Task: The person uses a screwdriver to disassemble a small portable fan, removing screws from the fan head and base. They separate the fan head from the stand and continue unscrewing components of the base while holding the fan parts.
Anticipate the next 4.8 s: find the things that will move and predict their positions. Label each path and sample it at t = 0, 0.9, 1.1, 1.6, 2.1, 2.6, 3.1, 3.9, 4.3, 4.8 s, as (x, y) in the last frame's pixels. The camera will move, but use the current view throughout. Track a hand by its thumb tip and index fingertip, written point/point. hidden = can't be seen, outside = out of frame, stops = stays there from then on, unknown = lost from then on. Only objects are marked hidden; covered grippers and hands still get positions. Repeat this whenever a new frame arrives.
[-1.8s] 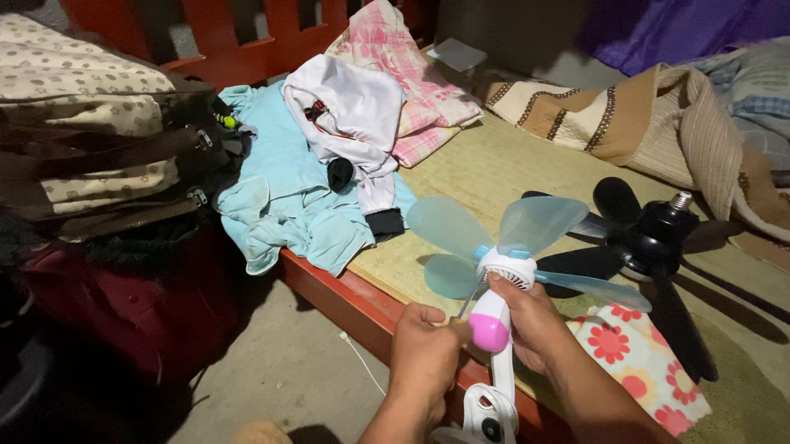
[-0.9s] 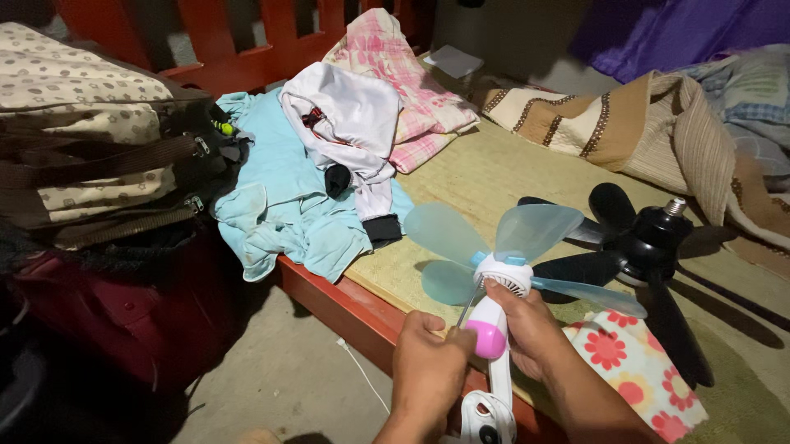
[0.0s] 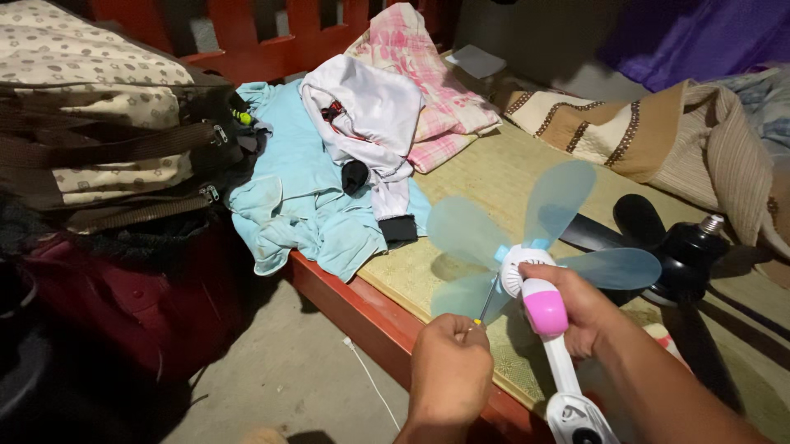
white clip fan with blue blades and pink cap: (536, 286) (522, 288) (513, 292) (497, 304) (497, 306) (493, 305) (495, 306) (517, 299) (455, 253) (464, 231)
yellow-handled screwdriver: (479, 321) (478, 318) (474, 319) (463, 322) (464, 323) (460, 327) (459, 325) (487, 323) (415, 299) (420, 285)
left hand: (479, 327)/(480, 336) (480, 325)/(477, 328) (476, 326)/(473, 328) (464, 323)/(462, 324) (463, 331)/(452, 329) (459, 334)/(451, 336) (464, 332)/(458, 329) (550, 364)/(494, 324) (456, 284)/(445, 284) (465, 275)/(449, 275)
right hand: (525, 265)/(520, 282) (510, 266)/(511, 291) (502, 270)/(493, 284) (493, 284)/(482, 295) (494, 286)/(484, 297) (491, 284)/(483, 293) (491, 285)/(482, 293) (515, 272)/(494, 288) (524, 316)/(551, 264) (507, 323)/(492, 323)

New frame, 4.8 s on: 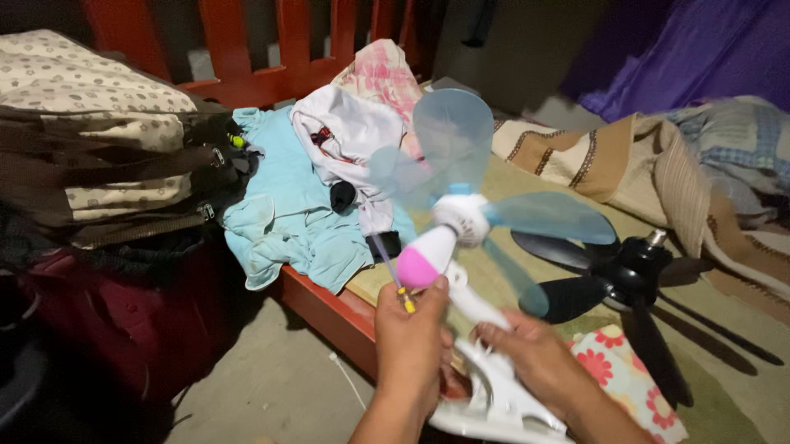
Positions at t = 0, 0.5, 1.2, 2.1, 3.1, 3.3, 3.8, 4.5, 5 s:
white clip fan with blue blades and pink cap: (442, 244) (475, 226) (473, 220) (552, 198) (580, 211) (576, 208) (574, 213) (612, 228) (544, 220)
yellow-handled screwdriver: (402, 294) (440, 356) (440, 354) (431, 328) (427, 324) (422, 327) (423, 327) (430, 328) (422, 321)
left hand: (443, 283)/(429, 284) (436, 371)/(430, 353) (439, 355)/(436, 354) (467, 335)/(481, 336) (471, 336)/(466, 329) (466, 333)/(461, 322) (467, 335)/(467, 318) (467, 340)/(456, 313) (447, 314)/(453, 322)
right hand: (483, 328)/(470, 329) (489, 284)/(482, 282) (475, 288)/(486, 281) (520, 296)/(498, 305) (521, 280)/(490, 294) (515, 281)/(487, 293) (507, 276)/(481, 282) (519, 272)/(490, 270) (504, 274)/(492, 290)

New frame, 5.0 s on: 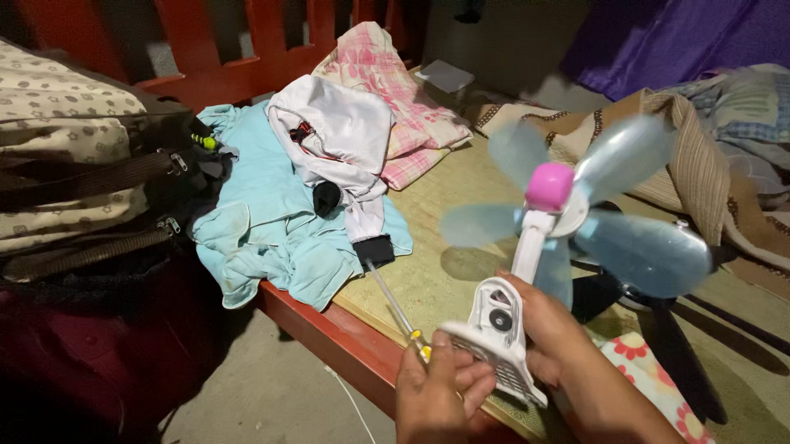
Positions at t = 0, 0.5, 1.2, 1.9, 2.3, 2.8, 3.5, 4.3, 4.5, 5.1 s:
white clip fan with blue blades and pink cap: (549, 216) (538, 246) (510, 271) (510, 276) (543, 210) (546, 213) (591, 230) (575, 225) (564, 212) (570, 224)
yellow-handled screwdriver: (415, 335) (454, 341) (423, 333) (443, 338) (435, 348) (447, 346) (458, 360) (416, 341) (405, 339) (441, 352)
left hand: (442, 328)/(450, 335) (475, 355)/(470, 360) (456, 346)/(448, 348) (473, 349)/(472, 334) (463, 345)/(460, 337) (473, 359)/(459, 333) (477, 353)/(451, 309) (455, 341)/(406, 306) (442, 339)/(393, 303) (463, 351)/(420, 308)
right hand: (505, 277)/(493, 295) (501, 296)/(482, 313) (488, 307)/(463, 318) (515, 301)/(490, 316) (528, 329)/(510, 273) (517, 306)/(497, 285) (536, 263)/(518, 267) (603, 285)/(546, 256) (541, 280)/(523, 265) (593, 239)/(523, 253)

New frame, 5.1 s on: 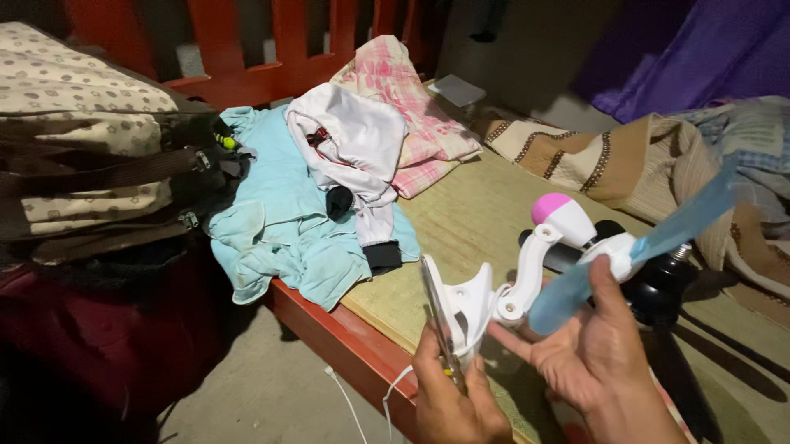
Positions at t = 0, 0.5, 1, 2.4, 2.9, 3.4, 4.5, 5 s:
white clip fan with blue blades and pink cap: (580, 244) (613, 244) (582, 255) (538, 258) (542, 257) (551, 259) (551, 261) (554, 264)
yellow-handled screwdriver: (449, 361) (462, 356) (476, 365) stops
left hand: (471, 362)/(430, 318) (478, 360)/(454, 318) (474, 388)/(459, 364) (466, 394)/(460, 380) (471, 392)/(465, 380) (469, 388)/(466, 375) (474, 397)/(467, 377) (471, 381)/(466, 376)
right hand: (603, 259)/(532, 270) (607, 271)/(546, 260) (561, 303)/(530, 287) (519, 312)/(514, 300) (520, 310)/(517, 301) (525, 306)/(514, 308) (525, 308)/(514, 304) (522, 316)/(514, 308)

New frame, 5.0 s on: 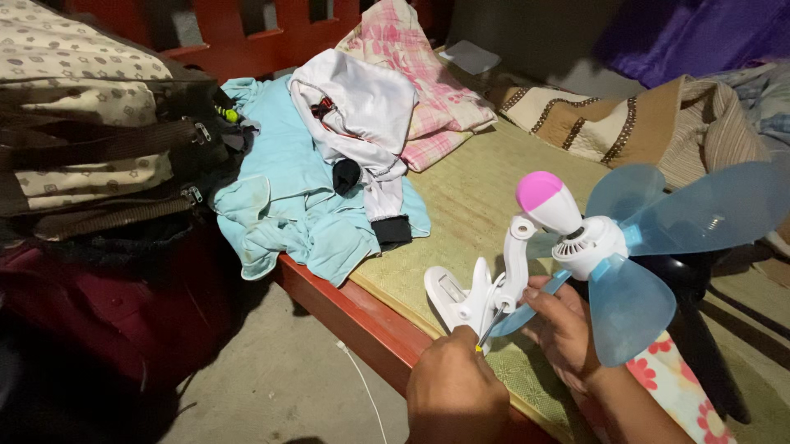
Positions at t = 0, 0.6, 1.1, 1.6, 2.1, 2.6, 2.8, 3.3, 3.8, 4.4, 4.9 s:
white clip fan with blue blades and pink cap: (567, 237) (564, 240) (569, 255) (569, 279) (571, 316) (575, 316) (577, 321) (573, 340) (569, 344) stops
yellow-handled screwdriver: (480, 345) (473, 344) (462, 353) (452, 329) (451, 329) (450, 331) (453, 330) (452, 337) (436, 329) (446, 335) (447, 339)
left hand: (478, 356)/(473, 351) (466, 351)/(461, 343) (454, 346)/(461, 348) (454, 341)/(456, 346) (448, 337)/(452, 348) (448, 336)/(453, 349) (451, 335)/(455, 352) (450, 346)/(455, 351) (434, 341)/(433, 342) (445, 345)/(442, 342) (445, 345)/(442, 340)
right hand: (531, 291)/(522, 283) (524, 292)/(522, 284) (511, 299)/(500, 292) (518, 305)/(503, 299) (547, 352)/(510, 347) (557, 352)/(534, 353) (527, 362)/(513, 368) (484, 302)/(490, 258) (488, 302)/(483, 273) (482, 298)/(481, 273) (480, 300)/(482, 274)

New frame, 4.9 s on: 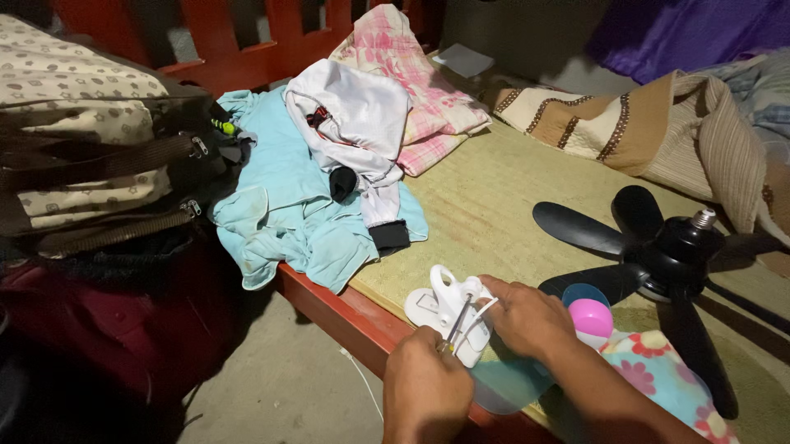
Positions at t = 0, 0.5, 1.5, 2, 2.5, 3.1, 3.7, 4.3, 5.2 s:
left hand: (445, 350)/(442, 346) (443, 352)/(441, 347) (447, 354)/(449, 360) (443, 352)/(443, 351) (446, 355)/(446, 362) (441, 343)/(447, 357) (450, 351)/(451, 364) (457, 346)/(444, 356) (457, 348)/(452, 355)

